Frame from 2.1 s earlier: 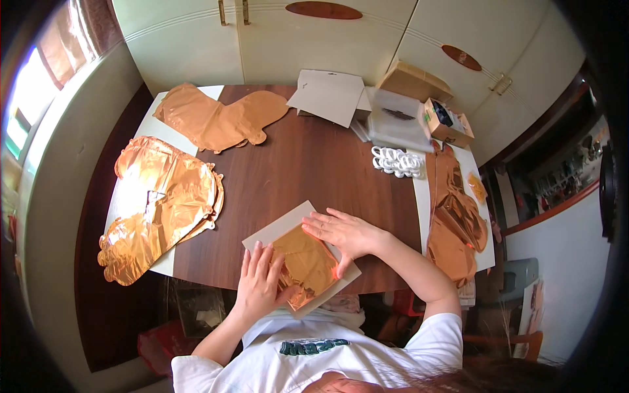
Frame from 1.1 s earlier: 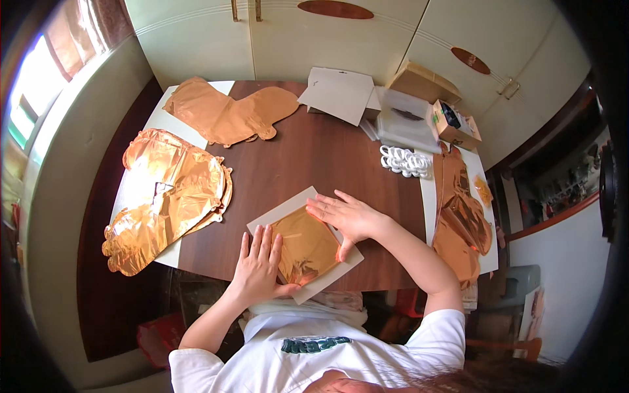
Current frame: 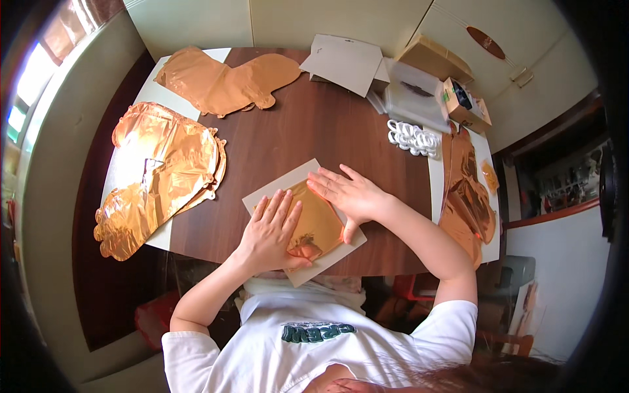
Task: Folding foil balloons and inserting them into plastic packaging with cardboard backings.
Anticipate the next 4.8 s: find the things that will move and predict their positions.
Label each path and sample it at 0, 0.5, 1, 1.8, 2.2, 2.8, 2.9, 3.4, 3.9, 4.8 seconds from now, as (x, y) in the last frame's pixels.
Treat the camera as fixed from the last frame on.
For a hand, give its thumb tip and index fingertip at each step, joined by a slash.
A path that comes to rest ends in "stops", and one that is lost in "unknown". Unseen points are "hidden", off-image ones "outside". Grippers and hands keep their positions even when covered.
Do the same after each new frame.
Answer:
folded gold foil balloon: (310, 223) (309, 225) (309, 224) (309, 226) (302, 225) (291, 245) (292, 244) (291, 246) (292, 245) (256, 237)
white cardboard backing card: (305, 222) (305, 223) (305, 222) (305, 222) (304, 223) (297, 237) (298, 236) (295, 240) (297, 239) (259, 227)
clear plastic bag with warning text: hidden hidden hidden hidden hidden hidden hidden hidden (413, 99) (361, 172)
right hand: (349, 243)/(311, 180) (348, 240)/(311, 180) (324, 223)/(312, 188) (348, 241)/(308, 180) unknown

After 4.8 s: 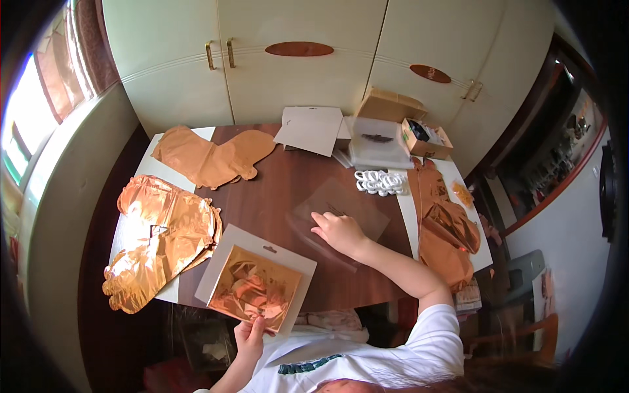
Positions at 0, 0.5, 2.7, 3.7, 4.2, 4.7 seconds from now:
folded gold foil balloon: (255, 289) (250, 288) (287, 293) (289, 286) (293, 285) (290, 291)
white cardboard backing card: (257, 280) (251, 280) (289, 284) (294, 279) (296, 278) (294, 284)
clear plastic bag with warning text: (338, 220) (329, 222) (313, 239) (306, 256) (305, 264) (306, 271)
left hand: (258, 318)/(267, 318) (256, 316)/(265, 315) (287, 315)/(296, 313) (296, 315)/(304, 315) (292, 318)/(299, 318) (272, 318)/(274, 321)
right hand: (314, 230)/(315, 216) (308, 239)/(306, 227) (294, 262)/(293, 259) (290, 287)/(291, 283) (292, 295)/(287, 284) (291, 300)/(285, 290)

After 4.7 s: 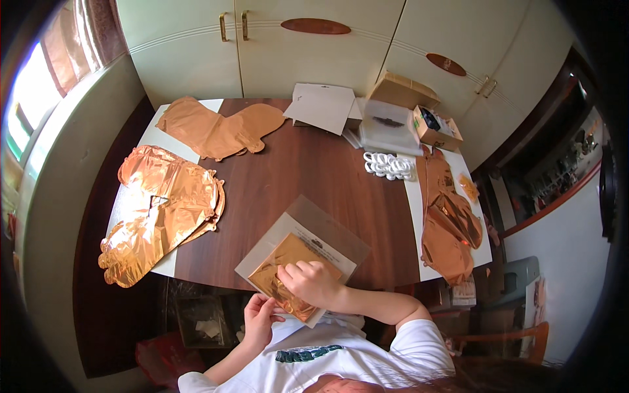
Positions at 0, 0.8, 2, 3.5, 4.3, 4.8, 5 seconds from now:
folded gold foil balloon: (290, 270) (299, 265) (300, 251) (311, 237) (315, 231) (311, 229) (310, 229)
white cardboard backing card: (295, 263) (298, 260) (298, 246) (305, 234) (310, 231) (306, 229) (305, 229)
clear plastic bag with warning text: (308, 251) (301, 250) (298, 246) (305, 234) (312, 228) (307, 226) (306, 226)
small white ribbon coil: hidden hidden hidden hidden (409, 167) (304, 252) (300, 252)
left hand: (270, 298)/(271, 300) (283, 301)/(286, 303) (286, 302)/(290, 295) (276, 265)/(285, 254) (275, 243)/(278, 236) (273, 247)/(283, 235) (276, 249)/(280, 242)
right hand: (291, 279)/(286, 269) (289, 289)/(289, 285) (295, 287)/(288, 272) (330, 266)/(326, 256) (399, 165)/(400, 162) (321, 262)/(321, 261) (319, 259)/(318, 257)

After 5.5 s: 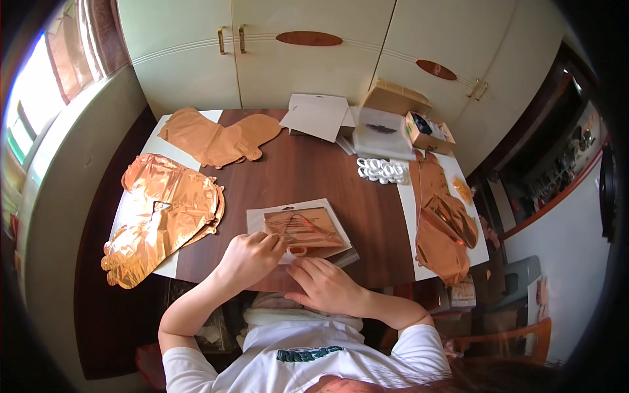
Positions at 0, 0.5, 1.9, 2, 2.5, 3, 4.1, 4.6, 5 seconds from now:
folded gold foil balloon: (304, 231) (303, 234) (293, 242) (293, 243) (295, 243) stops
white cardboard backing card: (298, 229) (297, 232) (287, 240) (287, 240) (290, 239) (291, 239) stops
clear plastic bag with warning text: (299, 230) (298, 233) (288, 243) (287, 243) (290, 242) (291, 242) stops
left hand: (273, 254)/(277, 244) (274, 264)/(280, 250) (268, 269)/(267, 257) (259, 252)/(257, 238) (258, 248)/(255, 230) (255, 245)/(256, 227) (269, 242)/(267, 219) (271, 261)/(266, 217) (272, 265)/(267, 219)
right hand: (290, 294)/(294, 272) (283, 301)/(288, 262) (327, 270)/(322, 254) (326, 270)/(322, 255) (324, 267)/(321, 258) (323, 273)/(315, 266) (311, 268)/(297, 260) (344, 232)/(334, 228) (350, 150)/(353, 149)

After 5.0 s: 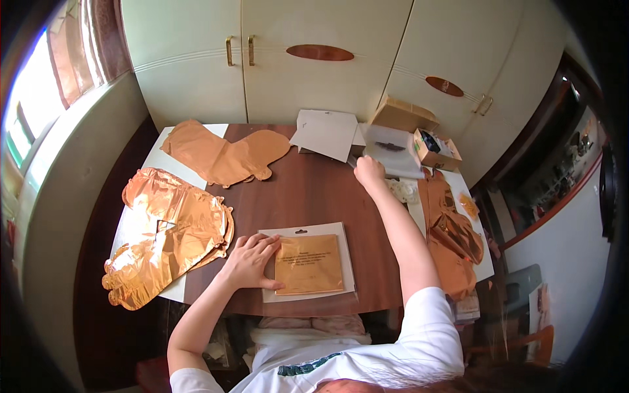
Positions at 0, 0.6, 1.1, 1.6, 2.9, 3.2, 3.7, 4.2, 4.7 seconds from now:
translucent plastic straw: hidden (357, 177) (333, 304) (349, 290) hidden hidden hidden hidden hidden
right hand: (357, 167)/(360, 166) (366, 187)/(368, 186) (343, 320)/(338, 314) (347, 311)/(345, 299) (330, 298)/(327, 285) (272, 321)/(269, 309) (268, 315)/(275, 309) (280, 319)/(285, 317) (453, 285)/(451, 284)

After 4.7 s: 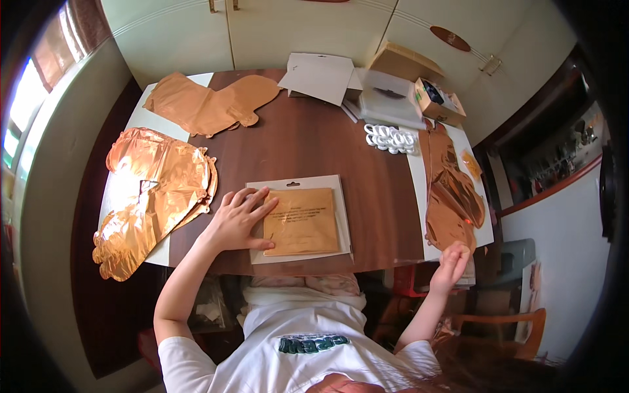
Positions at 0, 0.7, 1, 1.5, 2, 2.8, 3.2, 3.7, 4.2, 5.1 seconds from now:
folded gold foil balloon: (300, 222) (298, 228) (298, 232) (298, 232) (298, 232) (296, 226) (296, 227) (294, 227) (309, 213) (317, 232)
white cardboard backing card: (298, 219) (296, 224) (294, 228) (294, 229) (294, 228) (294, 223) (293, 224) (291, 223) (309, 206) (319, 227)
clear plastic bag with warning text: (299, 222) (295, 228) (294, 231) (294, 231) (294, 229) (294, 223) (293, 224) (291, 223) (309, 206) (319, 228)
left hand: (273, 247)/(273, 198) (259, 289)/(263, 260) (257, 280)/(257, 267) (254, 268)/(249, 273) (246, 260)/(247, 259) (275, 280)/(266, 252) (270, 278)/(264, 252) (262, 272)/(252, 245) (254, 206)/(258, 192) (276, 230)/(272, 223)
right hand: (454, 250)/(451, 249) (346, 279)/(349, 252) (343, 276)/(348, 258) (343, 260)/(351, 264) (347, 257)/(349, 250) (339, 266)/(327, 258) (334, 256)/(335, 257) (329, 258)/(335, 242) (339, 241)/(369, 200) (346, 231)/(348, 221)

